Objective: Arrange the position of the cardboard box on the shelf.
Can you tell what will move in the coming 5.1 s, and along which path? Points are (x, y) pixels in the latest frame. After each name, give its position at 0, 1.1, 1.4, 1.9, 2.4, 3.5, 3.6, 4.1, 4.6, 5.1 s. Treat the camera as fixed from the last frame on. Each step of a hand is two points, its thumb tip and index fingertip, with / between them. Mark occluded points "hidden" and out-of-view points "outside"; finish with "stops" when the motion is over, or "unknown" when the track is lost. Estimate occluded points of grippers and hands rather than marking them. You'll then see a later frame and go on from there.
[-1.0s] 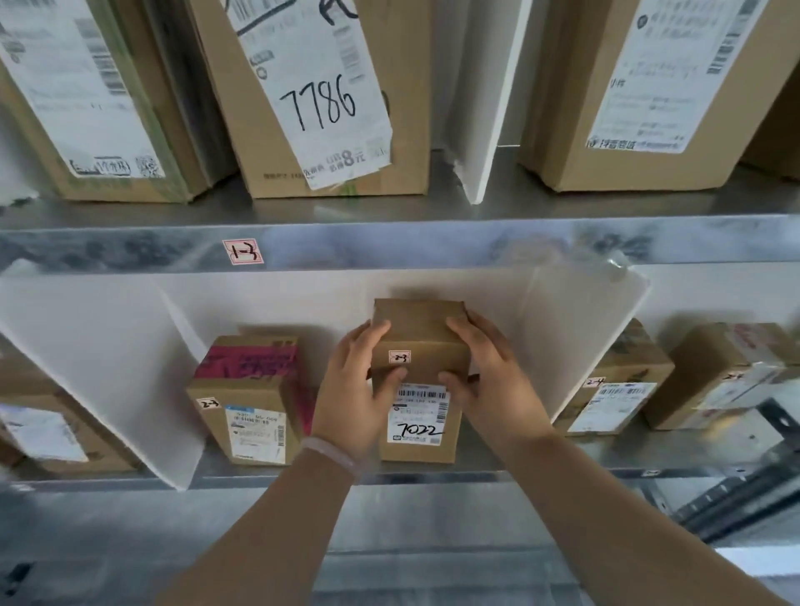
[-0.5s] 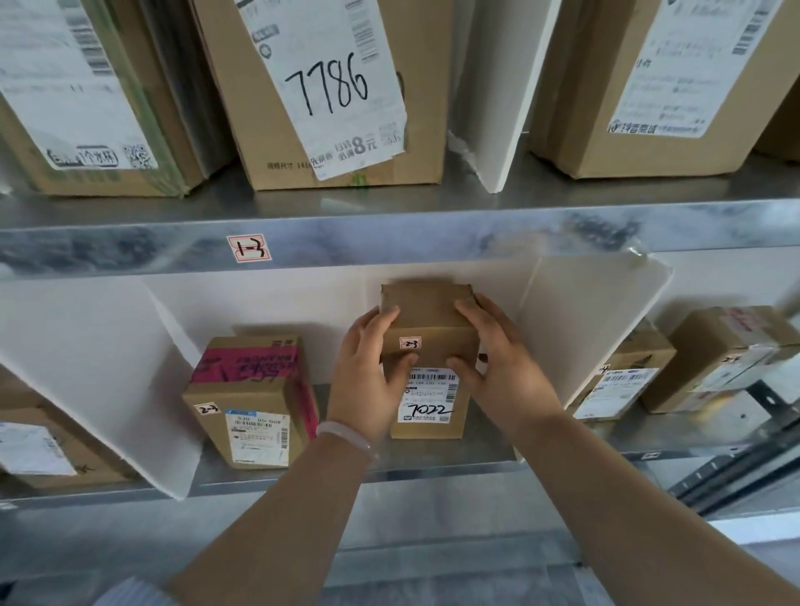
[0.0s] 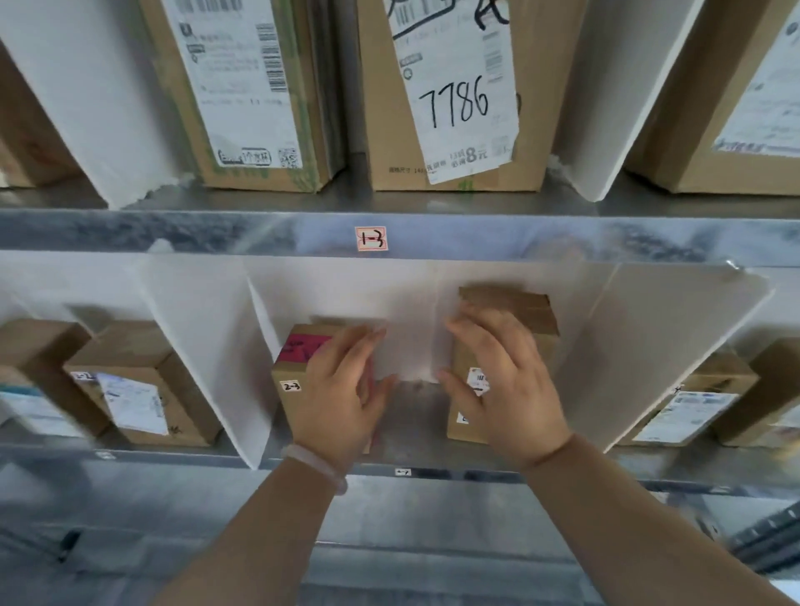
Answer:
cardboard box with pink tape: (315, 377) (347, 365) (342, 367) (335, 388) stops
cardboard box with tilted white label: (144, 384) (144, 384) (144, 384) (144, 384) (144, 384) (194, 367) (196, 367) (210, 371) stops
cardboard box with teal-striped label: (44, 377) (44, 377) (44, 377) (44, 377) (44, 377) (44, 377) (44, 377) (44, 377) (41, 374) (64, 357)
left hand: (391, 369)/(378, 328) (331, 379)/(322, 341) (329, 393)/(310, 347) (236, 490)/(215, 442) (123, 467)/(98, 418) (134, 367)/(133, 325) (134, 367)/(131, 324) (9, 376)/(16, 335) outside (29, 361)/(22, 330)
right hand: (442, 359)/(451, 318) (366, 381)/(363, 345) (360, 400)/(363, 352) (267, 502)/(258, 436) (112, 494)/(108, 427) (176, 372)/(186, 336) (174, 372)/(185, 334) (40, 382)/(45, 344) (4, 384)/(15, 336) (51, 354)/(56, 333)

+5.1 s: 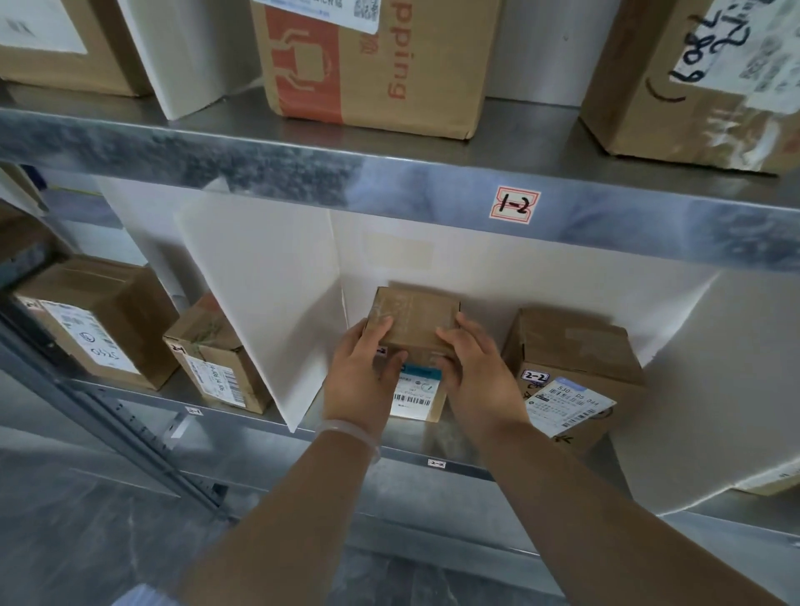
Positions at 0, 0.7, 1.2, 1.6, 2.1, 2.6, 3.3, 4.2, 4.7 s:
small cardboard box with red print: (219, 356) (219, 356) (219, 356) (219, 356) (220, 341) (246, 333) (193, 315) (187, 313) (187, 313)
cardboard box labeled 0325: (100, 320) (100, 320) (100, 320) (100, 320) (100, 320) (100, 320) (100, 320) (131, 313) (138, 303)
left hand: (397, 355)/(388, 316) (309, 423)/(277, 365) (184, 424)/(146, 367) (167, 390)/(144, 335) (190, 354)/(183, 303) (217, 347)/(220, 311) (157, 339)/(161, 285) (101, 318)/(100, 278) (114, 313)/(111, 271)
right hand: (442, 354)/(437, 327) (337, 434)/(338, 371) (164, 462)/(171, 382) (161, 420)/(186, 343) (203, 366)/(227, 316) (241, 352)/(256, 319) (176, 322)/(197, 280) (123, 318)/(130, 284) (128, 311)/(137, 268)

